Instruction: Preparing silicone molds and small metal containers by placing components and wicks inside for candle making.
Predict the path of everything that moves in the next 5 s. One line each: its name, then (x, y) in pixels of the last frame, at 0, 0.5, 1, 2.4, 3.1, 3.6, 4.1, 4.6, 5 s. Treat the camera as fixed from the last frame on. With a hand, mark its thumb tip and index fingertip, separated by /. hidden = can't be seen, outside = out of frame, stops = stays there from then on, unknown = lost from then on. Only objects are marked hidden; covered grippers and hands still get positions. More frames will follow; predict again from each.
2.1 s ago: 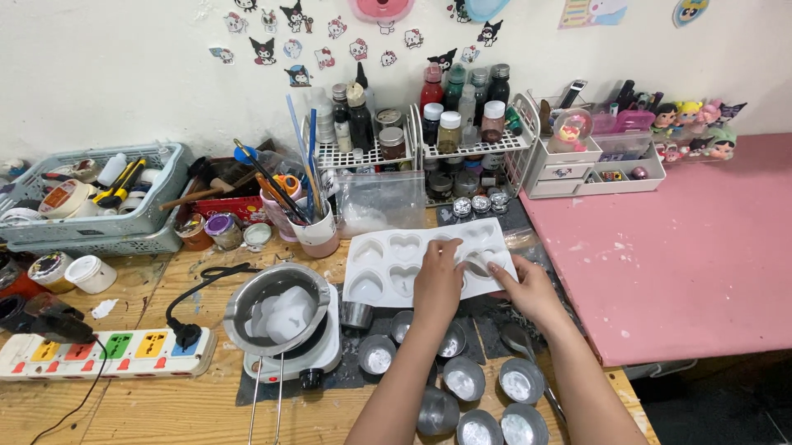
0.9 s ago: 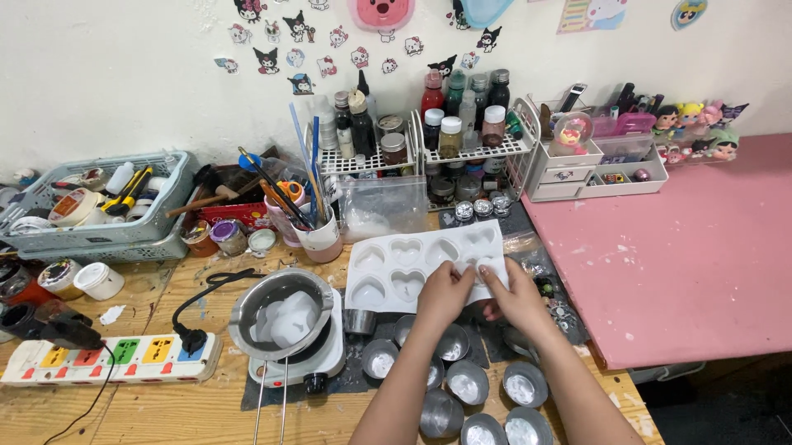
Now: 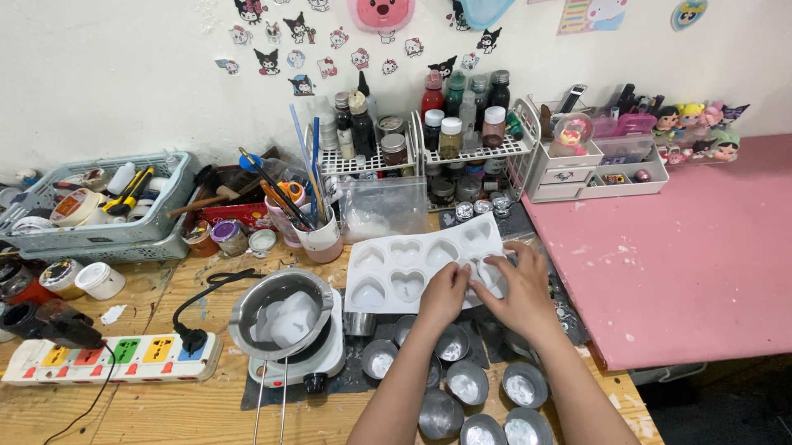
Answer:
white silicone heart mold: (426, 266) (425, 270) (425, 270) (394, 291) (408, 285) (419, 277) (436, 274) (434, 264) (436, 262)
white wax heart: (489, 276) (482, 279) (484, 281) (269, 324) (287, 319) stops
white wax heart: hidden hidden hidden (448, 292) (448, 292) (448, 292) (460, 283) stops
left hand: (465, 267)/(460, 280) (480, 298)/(467, 263) (478, 302)/(467, 262) (423, 297)/(423, 296) (419, 323)/(423, 298) (443, 316)/(442, 303) (455, 301)/(450, 291) (459, 293)/(451, 264) (462, 296)/(457, 259)
right hand: (477, 286)/(488, 261) (490, 284)/(494, 280) (488, 272)/(500, 278) (282, 302)/(285, 291) (455, 270)/(460, 268) (477, 303)/(484, 321) (479, 282)/(471, 300) (480, 277)/(479, 280) (482, 277)/(479, 270)

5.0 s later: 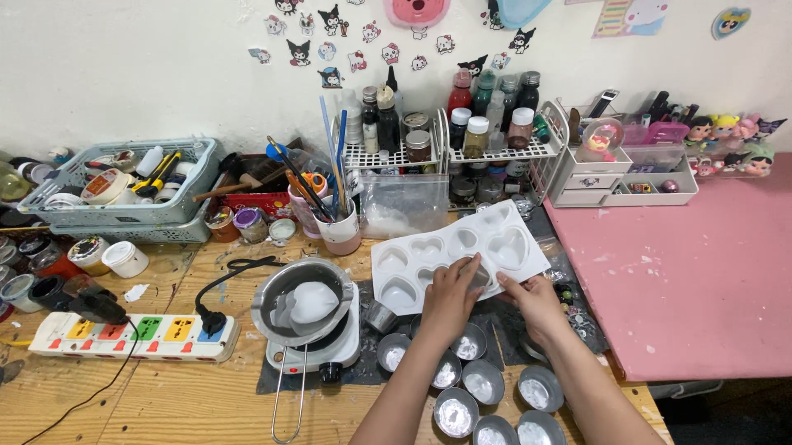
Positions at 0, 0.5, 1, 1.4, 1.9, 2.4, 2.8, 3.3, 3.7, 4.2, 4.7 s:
white wax heart: (478, 276) (476, 274) (455, 261) (454, 265) (457, 265) (447, 259) (454, 257) (452, 253) (455, 250) (444, 250) (444, 251)
left hand: (481, 293)/(478, 256) (469, 284)/(464, 276) (446, 269)/(444, 270) (446, 269)/(440, 272) (447, 270)/(440, 272) (438, 263)/(435, 266) (443, 262)/(440, 264) (441, 259)/(439, 262) (425, 260)/(417, 249) (434, 255)/(432, 259) (435, 256)/(432, 260)
right hand: (501, 276)/(497, 269) (502, 276)/(498, 278) (502, 285)/(502, 294) (503, 291)/(517, 287) (483, 293)/(485, 287) (481, 277)/(484, 270) (483, 294)/(479, 283) (487, 269)/(491, 264) (335, 280)/(327, 266) (463, 258)/(462, 244) (467, 277)/(465, 273)

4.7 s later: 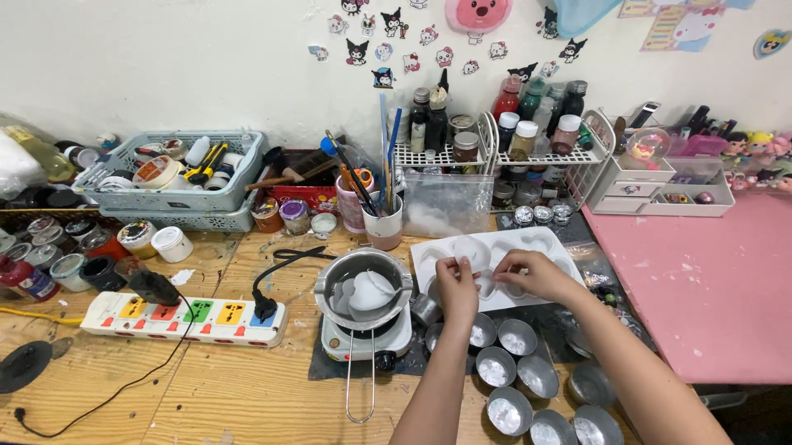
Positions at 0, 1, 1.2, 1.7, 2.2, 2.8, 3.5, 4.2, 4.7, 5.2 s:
white silicone heart mold: (497, 271) (497, 271) (497, 271) (497, 271) (487, 274) (522, 272) (524, 270) (530, 264) (521, 266) (512, 269)
white wax heart: (470, 255) (477, 238) (413, 251) (348, 282) (354, 277) stops
left hand: (465, 258)/(461, 262) (462, 259)/(463, 253) (476, 285)/(472, 281) (484, 315)/(479, 303) (469, 312)/(473, 292) (464, 287)/(453, 265) (462, 270)/(450, 261) (470, 263)/(460, 256) (480, 276)/(483, 271) (480, 275)/(471, 267)
right hand: (498, 280)/(495, 276) (479, 235)/(484, 228) (410, 251)/(410, 229) (361, 283)/(366, 274) (551, 266)/(567, 261) (595, 279)/(610, 277) (554, 274)/(565, 257) (508, 306)/(515, 290) (508, 279)/(502, 271) (495, 286)/(502, 257)

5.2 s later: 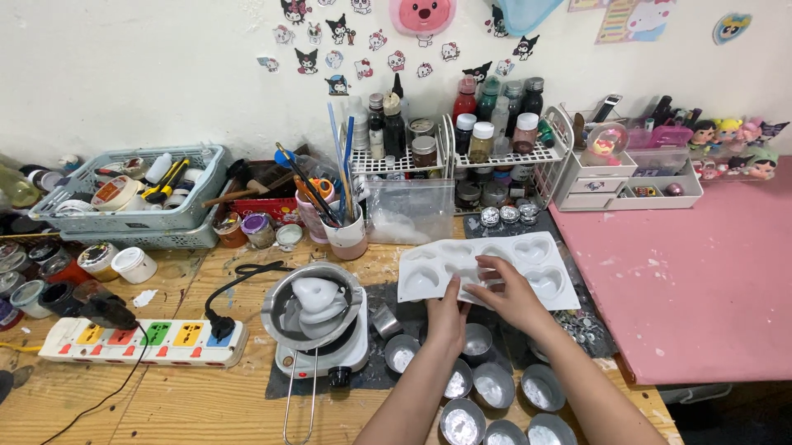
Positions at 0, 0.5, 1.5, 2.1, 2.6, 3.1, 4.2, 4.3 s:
white wax heart: hidden (468, 278) (469, 275) (465, 280) (441, 252) (327, 286) stops
left hand: (455, 278)/(447, 270) (452, 284)/(454, 280) (453, 288)/(447, 277) (456, 291)/(445, 282) (470, 289)/(460, 280) (487, 293)/(495, 297) (470, 285)/(478, 289) (471, 284)/(474, 288)
right hand: (469, 290)/(477, 259) (467, 300)/(479, 257) (466, 286)/(471, 267) (472, 276)/(475, 271) (454, 248)/(449, 242) (327, 280)/(330, 270) (551, 272)/(567, 255) (551, 272)/(566, 264)

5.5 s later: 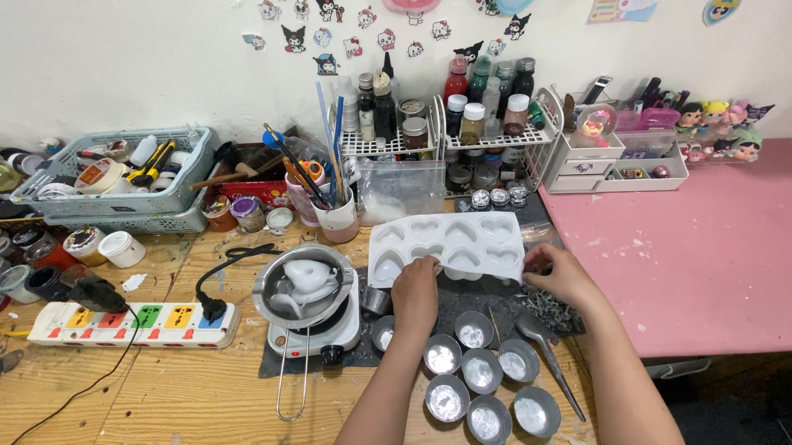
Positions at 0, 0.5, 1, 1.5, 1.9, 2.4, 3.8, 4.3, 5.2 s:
left hand: (437, 270)/(436, 266) (439, 276)/(438, 276) (440, 280)/(442, 276) (431, 285)/(440, 269) (435, 289)/(440, 273) (442, 294)/(439, 278) (452, 295)/(438, 269) (444, 278)/(436, 258) (417, 348)/(426, 335)
right hand: (525, 280)/(528, 263) (510, 284)/(526, 257) (554, 263)/(564, 240) (483, 245)/(490, 233) (389, 237)/(378, 227) (390, 238)/(387, 228) (353, 230)/(350, 229) (371, 267)/(363, 256) (486, 326)/(491, 319)

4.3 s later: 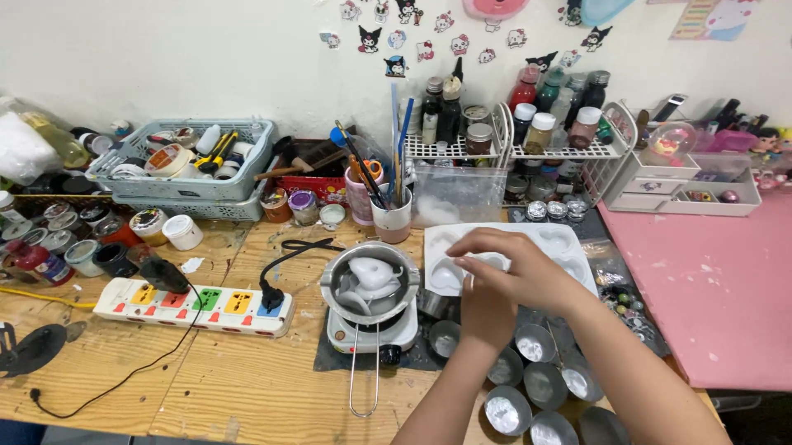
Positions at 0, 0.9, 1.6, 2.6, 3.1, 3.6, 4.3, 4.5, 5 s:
small metal cup: (433, 303) (433, 303) (433, 303) (499, 304) hidden hidden hidden hidden hidden
small metal cup: (445, 339) (445, 339) hidden (457, 344) (498, 319) (501, 321) hidden hidden hidden
small metal cup: hidden (491, 331) hidden (502, 332) (505, 340) stops
small metal cup: (535, 342) (535, 342) hidden hidden (550, 331) (538, 298) (506, 327) stops
small metal cup: (502, 366) (502, 366) (502, 366) (502, 366) (502, 366) (502, 366) (503, 368) (501, 366) (498, 311)
left hand: (515, 286)/(506, 265) (487, 355)/(496, 343) (482, 364)/(482, 346) (467, 378)/(469, 362) (493, 344)/(501, 330) (495, 345)/(498, 330) (501, 365)/(478, 370) (494, 371)/(480, 372) (496, 313)/(479, 322)
right hand: (462, 268)/(452, 256) (555, 340)/(559, 332) (467, 317)/(467, 295) (519, 337)/(517, 327) (551, 337)/(542, 322) (549, 332)/(545, 320) (522, 365)/(532, 351) (523, 366)/(534, 359) (524, 313)/(537, 315)

